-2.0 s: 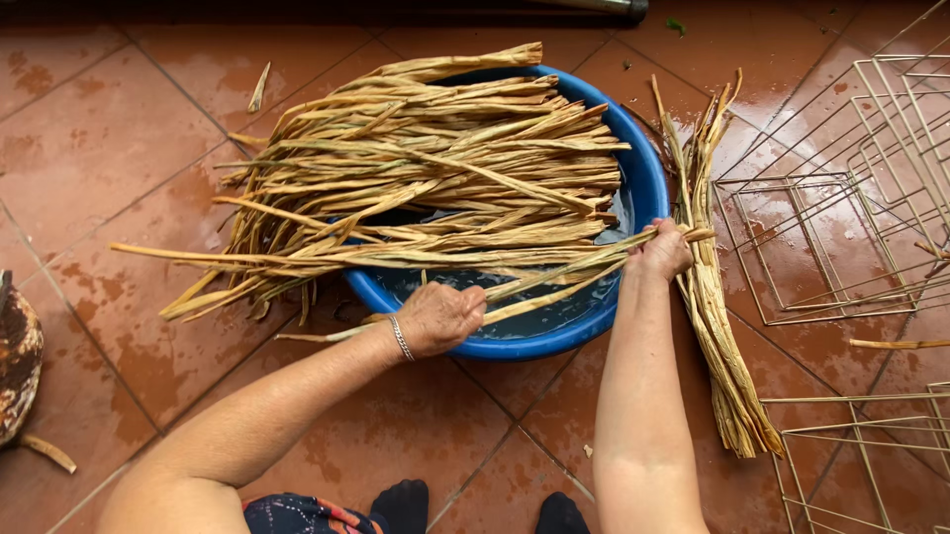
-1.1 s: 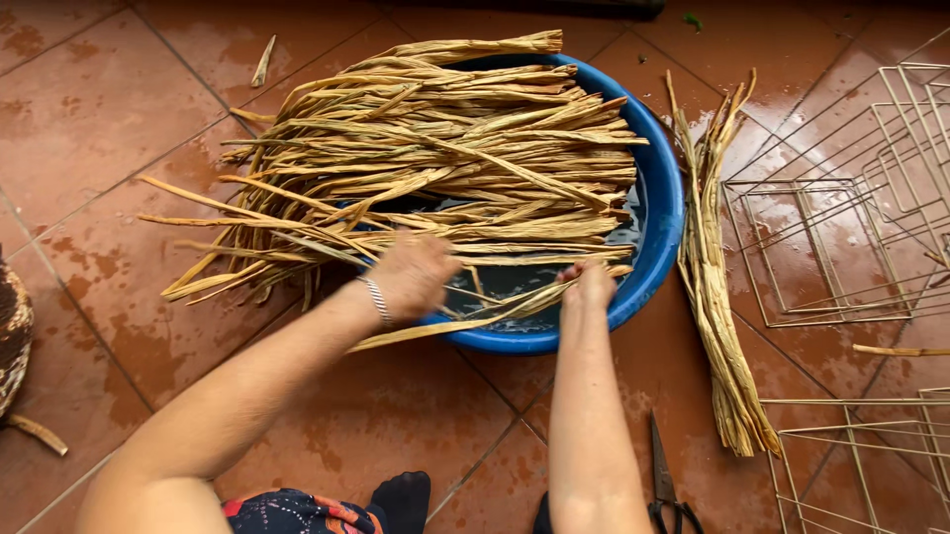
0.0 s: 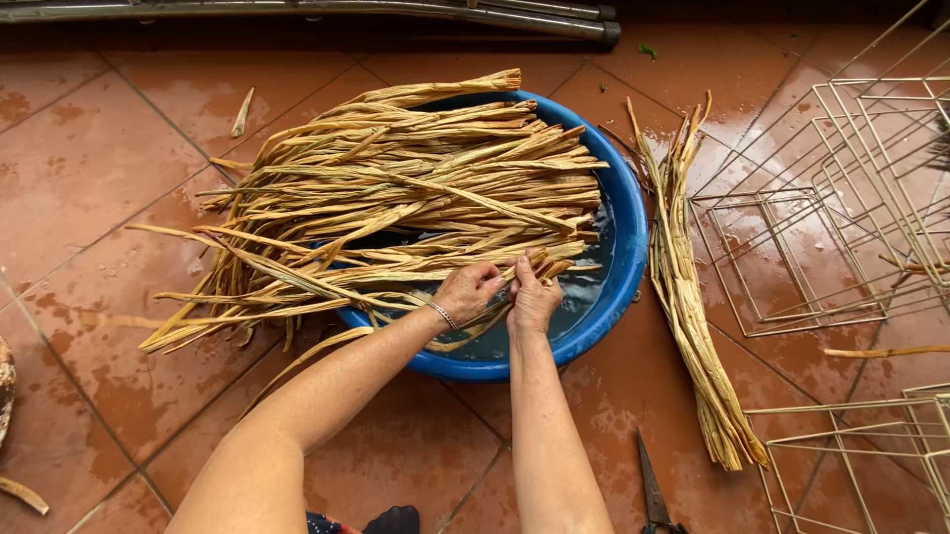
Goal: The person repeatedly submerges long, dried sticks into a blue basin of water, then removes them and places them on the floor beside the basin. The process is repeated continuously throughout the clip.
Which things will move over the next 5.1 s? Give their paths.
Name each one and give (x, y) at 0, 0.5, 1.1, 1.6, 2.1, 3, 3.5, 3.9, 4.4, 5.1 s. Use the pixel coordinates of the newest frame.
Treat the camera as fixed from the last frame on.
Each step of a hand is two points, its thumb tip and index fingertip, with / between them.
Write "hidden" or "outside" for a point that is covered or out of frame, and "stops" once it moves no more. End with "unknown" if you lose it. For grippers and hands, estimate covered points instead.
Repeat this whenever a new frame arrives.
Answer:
bundle of dried tan stalks: (445, 326) (448, 328) (407, 325) (423, 333) (413, 328) (478, 328) (461, 335) (462, 336) (462, 337) (417, 319)
left hand: (502, 281)/(497, 282) (503, 281)/(501, 291) (495, 326)/(485, 328) (368, 366)/(359, 368) (192, 379)/(185, 382) (461, 354)/(471, 332) (521, 262)/(516, 268) (523, 272)/(518, 283) (519, 269)/(518, 273) (484, 326)/(478, 330)
right hand: (525, 255)/(528, 252) (538, 251)/(528, 256) (555, 277)/(554, 278) (568, 275)/(565, 275) (582, 278)/(578, 277) (564, 272)/(568, 274) (539, 255)/(540, 256) (533, 255)/(538, 252) (535, 253)/(533, 250) (554, 277)/(551, 276)

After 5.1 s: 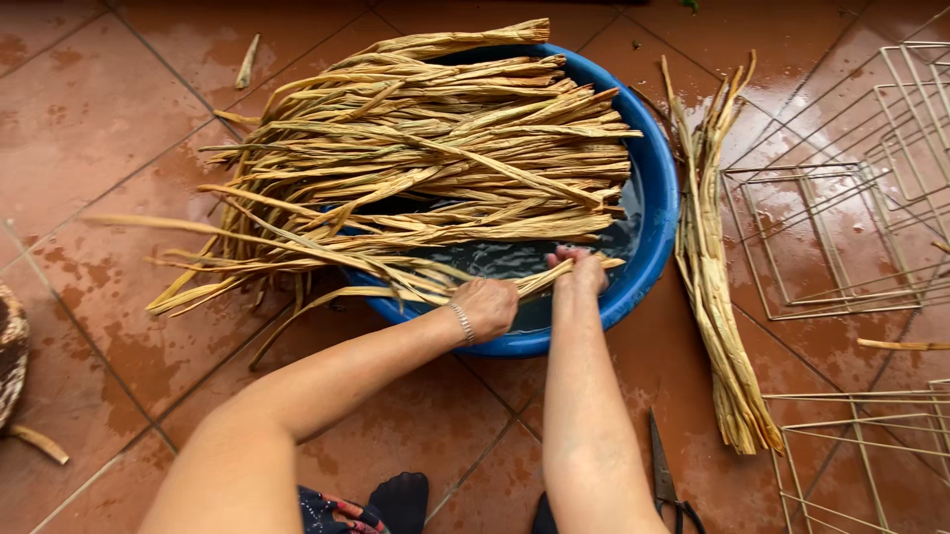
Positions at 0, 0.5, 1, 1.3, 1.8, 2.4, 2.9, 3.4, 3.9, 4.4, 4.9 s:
bundle of dried tan stalks: (438, 288) (447, 303) (425, 294) (433, 296) (452, 299) (476, 317) (481, 314) (459, 277) (536, 274) (552, 279) (554, 286)
left hand: (509, 300)/(502, 303) (360, 360)/(355, 364) (185, 330)/(179, 342) (156, 279)/(171, 265) (495, 323)/(495, 275) (543, 246)/(531, 234) (561, 241)/(552, 249) (555, 271)/(540, 275) (524, 295)/(509, 296) (467, 311)/(453, 316) (426, 286)/(427, 287)
right hand: (582, 251)/(579, 249) (620, 254)/(601, 257) (606, 253)/(600, 253) (601, 234)/(596, 249) (588, 233)/(587, 242) (568, 227)/(575, 231) (575, 222)/(569, 229) (603, 221)/(610, 222) (704, 201)/(708, 205) (773, 229)/(779, 227) (780, 218)/(763, 220)

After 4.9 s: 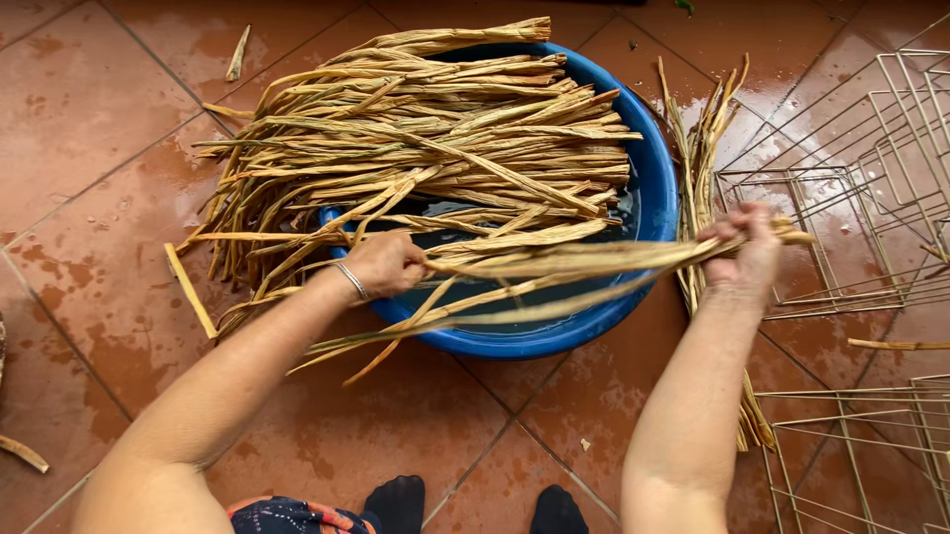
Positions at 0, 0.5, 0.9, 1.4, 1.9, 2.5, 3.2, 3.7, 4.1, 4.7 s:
bundle of dried tan stalks: (549, 270) (488, 294) (492, 283) (502, 282) (509, 279) (509, 266) (489, 288) (488, 300) (502, 291) (502, 289)
left hand: (423, 271)/(423, 273) (470, 254)/(491, 244) (484, 252)/(479, 248) (560, 213)/(557, 217) (547, 247)/(526, 267) (433, 286)/(418, 293) (426, 221)/(409, 230) (502, 272)/(504, 268) (530, 229)/(527, 248) (560, 227)/(551, 236)
right hand: (763, 203)/(747, 204) (580, 223)/(586, 236) (584, 213)/(584, 219) (577, 199)/(578, 195) (630, 188)/(627, 189) (682, 192)/(687, 193) (656, 203)/(634, 227) (581, 238)/(587, 238) (580, 211)/(573, 212) (585, 200)/(575, 201)

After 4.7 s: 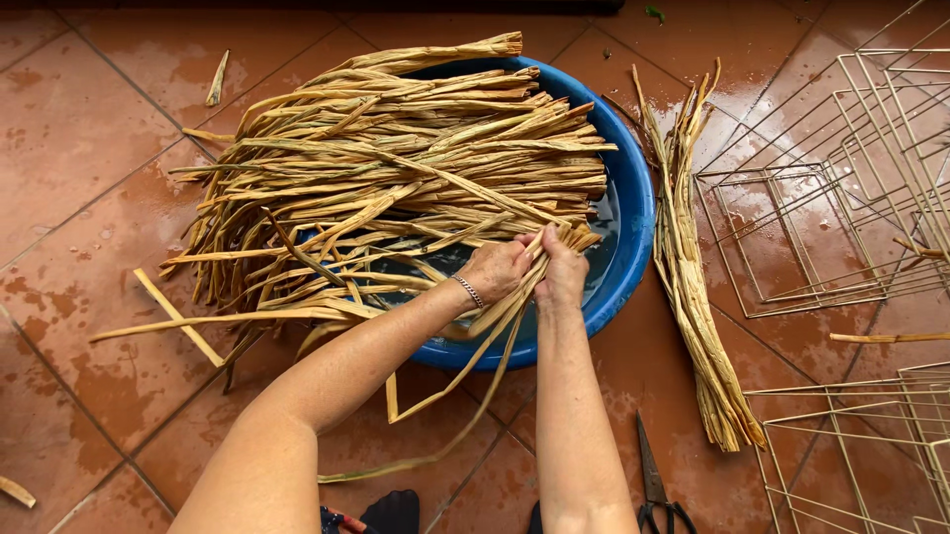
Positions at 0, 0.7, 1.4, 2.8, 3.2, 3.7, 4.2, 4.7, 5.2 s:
bundle of dried tan stalks: (475, 319) (523, 287) (544, 194) (476, 339) (515, 246) (571, 255) (698, 277) (701, 286) (684, 289)
left hand: (530, 254)/(523, 262) (377, 306)/(374, 306) (548, 255)/(564, 143) (418, 325)/(414, 309) (414, 306)/(398, 285) (416, 301)/(425, 285) (655, 151)/(679, 145) (450, 298)/(453, 284) (428, 298)/(428, 285)
right hand: (554, 225)/(545, 226) (711, 223)/(720, 225) outside/(722, 16) (520, 277)/(524, 261) (634, 165)/(653, 167) (758, 196)/(759, 196) (830, 393)/(807, 385) (788, 437)/(764, 423) (766, 440)/(717, 444)

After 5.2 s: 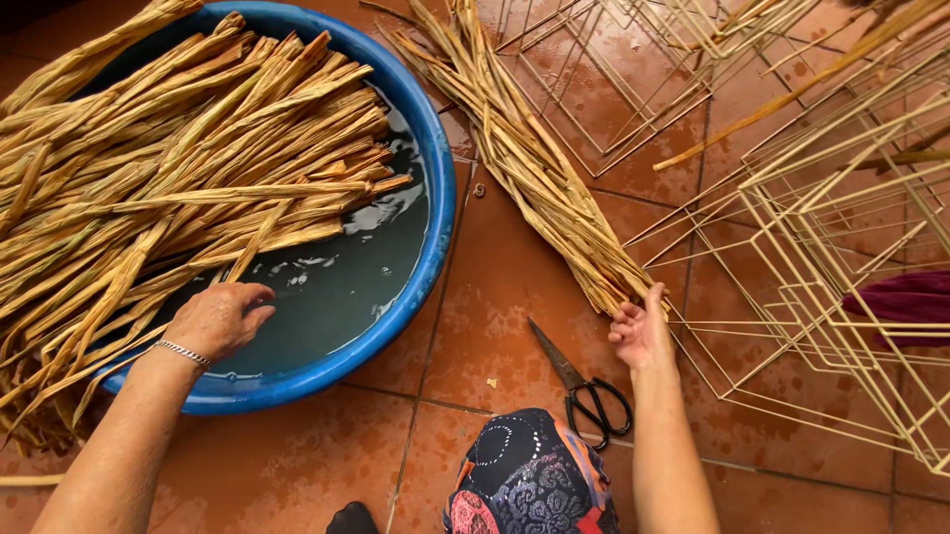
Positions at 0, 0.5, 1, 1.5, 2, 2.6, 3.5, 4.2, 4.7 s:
small bundle of dried tan stalks: hidden hidden (234, 273) (282, 307) (299, 324) (275, 322) (282, 345) (277, 334) (286, 338)
left hand: (270, 311)/(268, 296) (272, 298)/(272, 286) (273, 254)/(268, 235) (293, 277)/(296, 276) (285, 275)/(270, 266) (331, 251)/(342, 256) (276, 407)/(275, 408) (216, 310)/(196, 330) (289, 272)/(303, 273)
right hand: (660, 285)/(624, 308) (666, 309)/(690, 320) (634, 317)/(660, 306) (336, 273)/(348, 285) (350, 250)/(353, 252) (335, 238)/(323, 244) (405, 216)/(393, 215) (329, 220)/(334, 227) (285, 252)/(291, 256)

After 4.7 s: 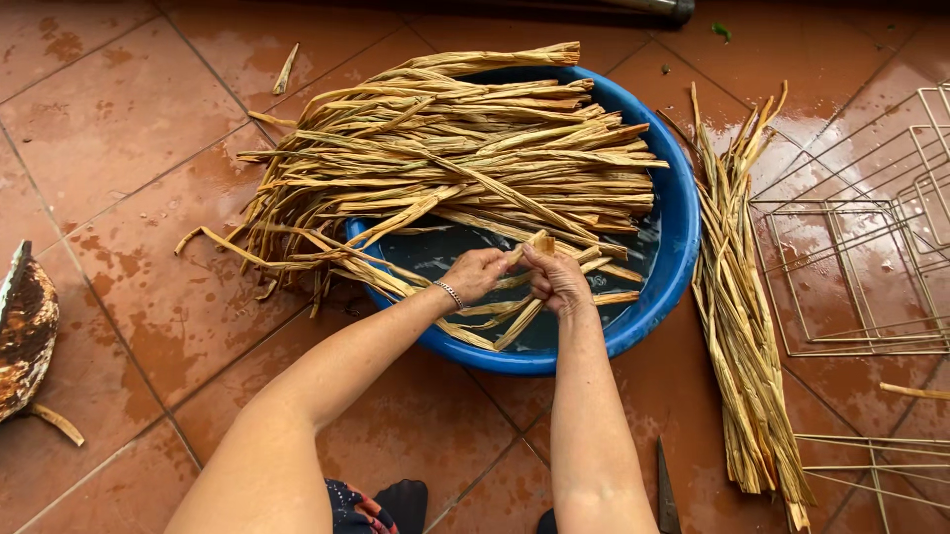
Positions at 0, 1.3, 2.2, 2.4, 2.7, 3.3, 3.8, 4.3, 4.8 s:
small bundle of dried tan stalks: (475, 309) (487, 314) (524, 315) (528, 312) (529, 314) (488, 309) (495, 293) (490, 304) (476, 315)
left hand: (507, 262)/(511, 269) (401, 275)/(405, 267) (559, 277)/(557, 286) (568, 253)/(564, 265) (555, 245)/(557, 260) (482, 311)/(474, 309) (401, 261)/(414, 248) (571, 294)/(565, 285) (497, 255)/(495, 263)
right hand: (526, 247)/(523, 252) (627, 254)/(623, 259) (574, 243)/(579, 247) (565, 239)/(562, 244) (557, 238)/(563, 248) (607, 249)/(605, 255) (690, 240)/(670, 241) (653, 253)/(635, 257) (567, 255)/(561, 266)

